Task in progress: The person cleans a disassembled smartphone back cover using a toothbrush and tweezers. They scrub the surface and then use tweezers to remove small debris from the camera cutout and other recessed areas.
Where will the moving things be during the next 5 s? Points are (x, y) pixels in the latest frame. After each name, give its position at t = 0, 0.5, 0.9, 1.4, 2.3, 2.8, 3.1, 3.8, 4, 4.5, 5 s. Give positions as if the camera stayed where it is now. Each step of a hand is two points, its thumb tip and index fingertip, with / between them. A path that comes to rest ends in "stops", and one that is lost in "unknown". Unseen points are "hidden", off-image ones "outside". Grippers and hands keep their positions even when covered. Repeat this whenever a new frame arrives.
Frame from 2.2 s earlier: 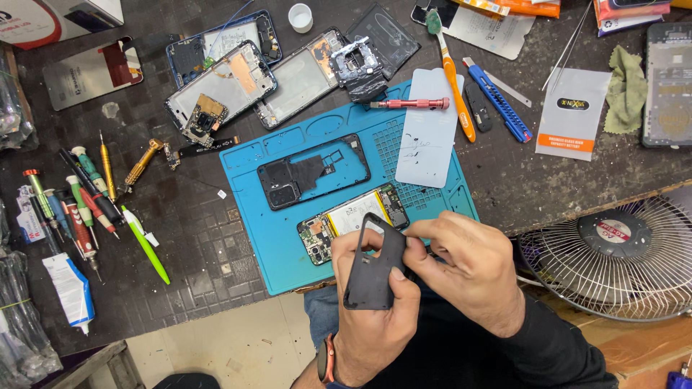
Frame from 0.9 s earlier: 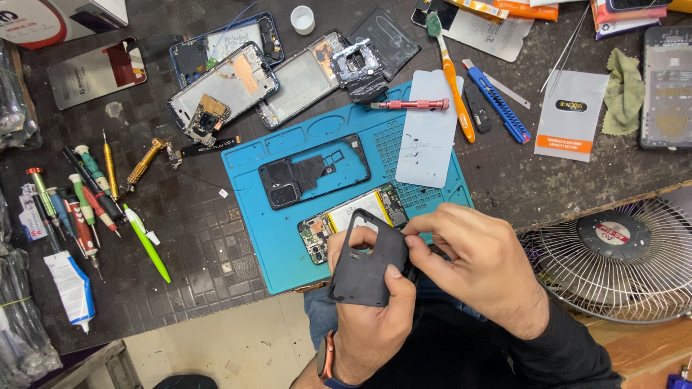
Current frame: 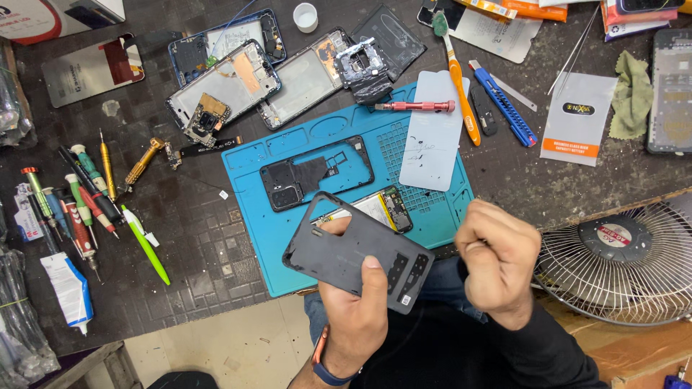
dark gray phone back cover: (358, 253) (382, 258) (399, 253) (407, 259) (361, 233) (337, 273) (322, 269) (336, 267) (338, 274) (340, 278) (333, 279)
silver metal tweezers: hidden hidden hidden hidden (448, 269) (454, 210) (458, 180) (495, 151) stops
left hand: (374, 263)/(355, 227) (399, 270)/(389, 236) (411, 275)/(403, 241) (416, 275)/(400, 235) (295, 324)/(305, 190) (304, 311)/(319, 259) (253, 300)/(309, 238) (266, 309)/(347, 218) (285, 314)/(356, 230) (294, 320)/(356, 236) (283, 315)/(338, 237)
right hand: (476, 246)/(474, 250) (446, 210)/(447, 195) (423, 221)/(426, 203) (425, 220)/(431, 206) (443, 208)/(448, 227) (418, 261)/(411, 271) (452, 182)/(449, 174) (409, 237)/(414, 223) (409, 244)/(414, 228) (407, 244)/(412, 232) (403, 233)/(409, 225)

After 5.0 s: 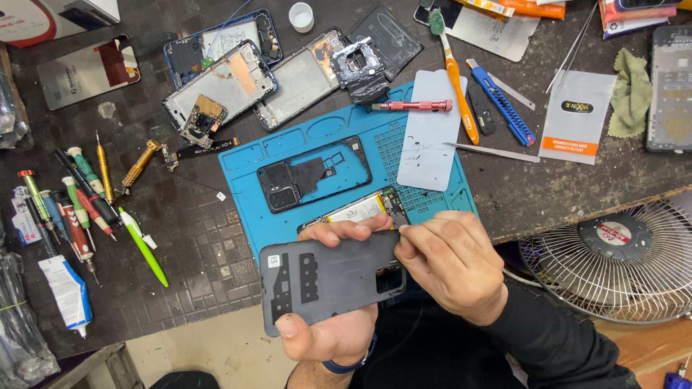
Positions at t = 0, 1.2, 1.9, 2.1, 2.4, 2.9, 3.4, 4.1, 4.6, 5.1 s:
dark gray phone back cover: (332, 280) (331, 270) (335, 276) (335, 274) (329, 258) (328, 222) (315, 220) (417, 260) (391, 193) (368, 235)
silver metal tweezers: (494, 152) (494, 152) (494, 152) (494, 152) (494, 152) (494, 152) (485, 153) hidden hidden (464, 234)
left hand: (282, 316)/(337, 238) (246, 294)/(325, 223) (277, 309)/(347, 234) (282, 301)/(343, 229) (248, 275)/(339, 214) (263, 248)/(380, 187) (254, 239)/(362, 201) (391, 239)/(443, 246) (306, 265)/(307, 175) (254, 236)/(323, 173)
right hand: (402, 234)/(409, 226) (442, 237)/(445, 234) (410, 253)/(414, 242) (407, 251)/(412, 241) (409, 248)/(414, 241) (436, 215)/(426, 216) (471, 154)/(474, 153) (438, 232)/(441, 202) (451, 209)/(436, 213) (435, 242)/(445, 216)

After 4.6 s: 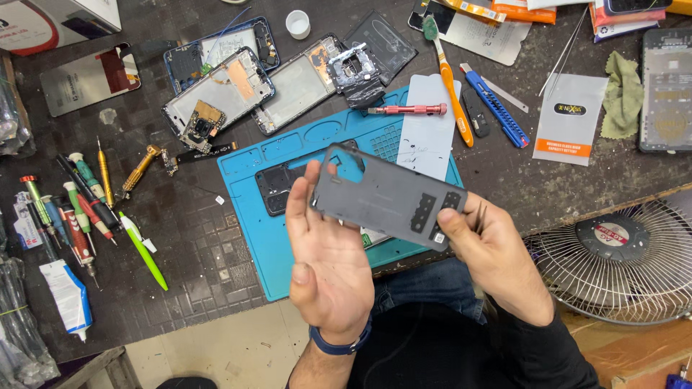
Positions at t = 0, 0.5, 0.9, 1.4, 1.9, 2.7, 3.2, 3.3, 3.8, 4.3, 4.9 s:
dark gray phone back cover: (387, 198) (364, 239) (392, 240) (395, 238) (400, 239) (393, 242) (395, 258) (399, 254) (439, 260) (426, 262) (425, 265)
silver metal tweezers: hidden (458, 237) (423, 250) (375, 258) (369, 262) (369, 270) hidden hidden hidden (483, 270) (478, 265)
left hand: (302, 267)/(303, 180) (252, 240)/(319, 178) (315, 212)/(376, 182) (345, 219)/(392, 185) (344, 226)/(399, 200) (330, 231)/(397, 202) (295, 227)/(367, 183) (299, 230)/(368, 185) (364, 245)/(365, 233) (355, 247)/(352, 237) (354, 248)/(345, 244)
right hand: (446, 212)/(432, 216) (431, 245)/(440, 220) (426, 256)/(422, 240) (391, 268)/(392, 251) (382, 272)/(384, 258) (382, 276)/(390, 264) (429, 261)/(440, 248) (436, 263)/(443, 257) (466, 261)/(472, 254) (454, 268)/(456, 258) (452, 265)/(455, 260)

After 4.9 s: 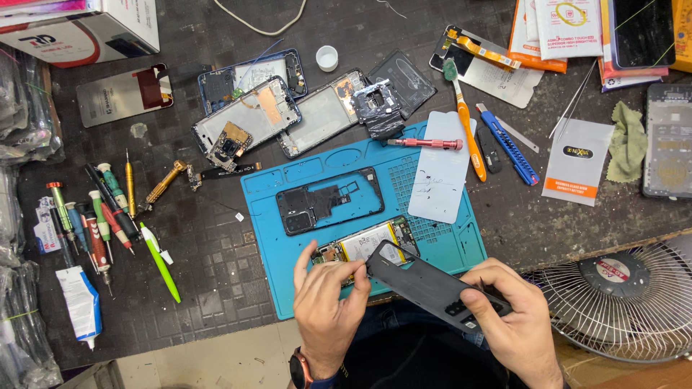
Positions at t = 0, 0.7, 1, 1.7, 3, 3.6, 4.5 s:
dark gray phone back cover: (435, 290) (425, 287) (423, 295) (420, 302) (429, 296) (441, 301) (426, 238)
silver metal tweezers: (489, 293) (482, 291) (474, 297) hidden hidden hidden hidden
left hand: (366, 269)/(358, 264) (361, 263)/(351, 270) (366, 267)/(351, 273) (358, 291)/(358, 298) (290, 277)/(263, 264) (403, 293)/(403, 282) (387, 284)/(387, 269)
right hand: (461, 291)/(463, 287) (459, 288)/(457, 289) (454, 300)/(453, 297) (430, 307)/(437, 303) (443, 307)/(450, 305) (453, 301)/(469, 274) (400, 310)/(409, 294)

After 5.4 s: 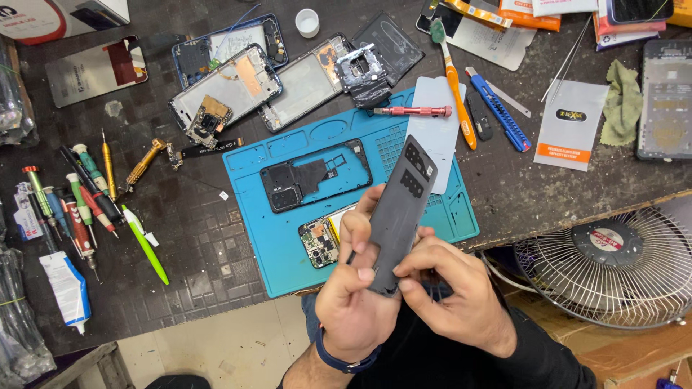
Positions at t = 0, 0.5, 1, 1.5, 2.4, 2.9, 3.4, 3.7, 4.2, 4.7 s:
dark gray phone back cover: (396, 216) (390, 235) (388, 236) (357, 237) (343, 227) (339, 232) stops
left hand: (365, 270)/(367, 246) (330, 273)/(351, 305) (324, 275)/(352, 288) (341, 256)/(388, 198) (337, 252)/(363, 197) (333, 263)/(366, 202) (332, 263)/(357, 200) (333, 268)/(361, 202) (329, 263)/(354, 201) (331, 264)/(361, 199)
right hand: (406, 284)/(409, 272) (400, 296)/(416, 261) (405, 302)/(423, 268) (415, 285)/(424, 250) (368, 312)/(363, 295) (371, 306)/(373, 302) (363, 307)/(363, 302) (367, 308)/(367, 307) (365, 301)/(364, 301) (370, 300)/(367, 303)

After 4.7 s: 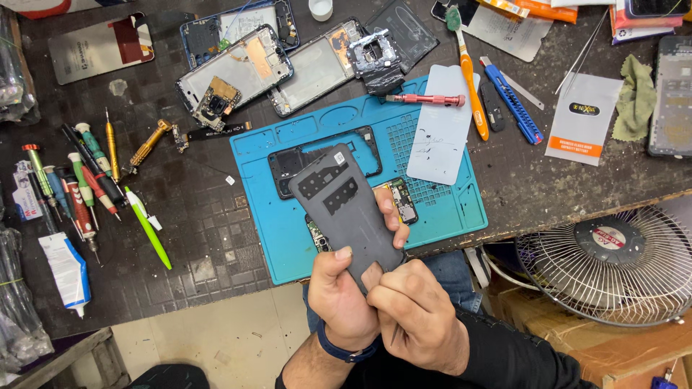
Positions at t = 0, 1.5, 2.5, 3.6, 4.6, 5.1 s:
dark gray phone back cover: (346, 218) (334, 220) (342, 216) (334, 215) (320, 200) (323, 209)
silver metal tweezers: hidden (407, 306) (390, 319) hidden (477, 284) (448, 289)
left hand: (340, 253)/(370, 187) (332, 254)/(357, 190) (337, 236)/(367, 188) (307, 242)/(353, 194) (302, 228)/(348, 160) (303, 245)/(346, 164)
right hand: (376, 290)/(374, 294) (375, 287)/(376, 277) (378, 299)/(379, 288) (415, 305)/(432, 304) (445, 314)/(446, 294) (404, 290)/(416, 275)

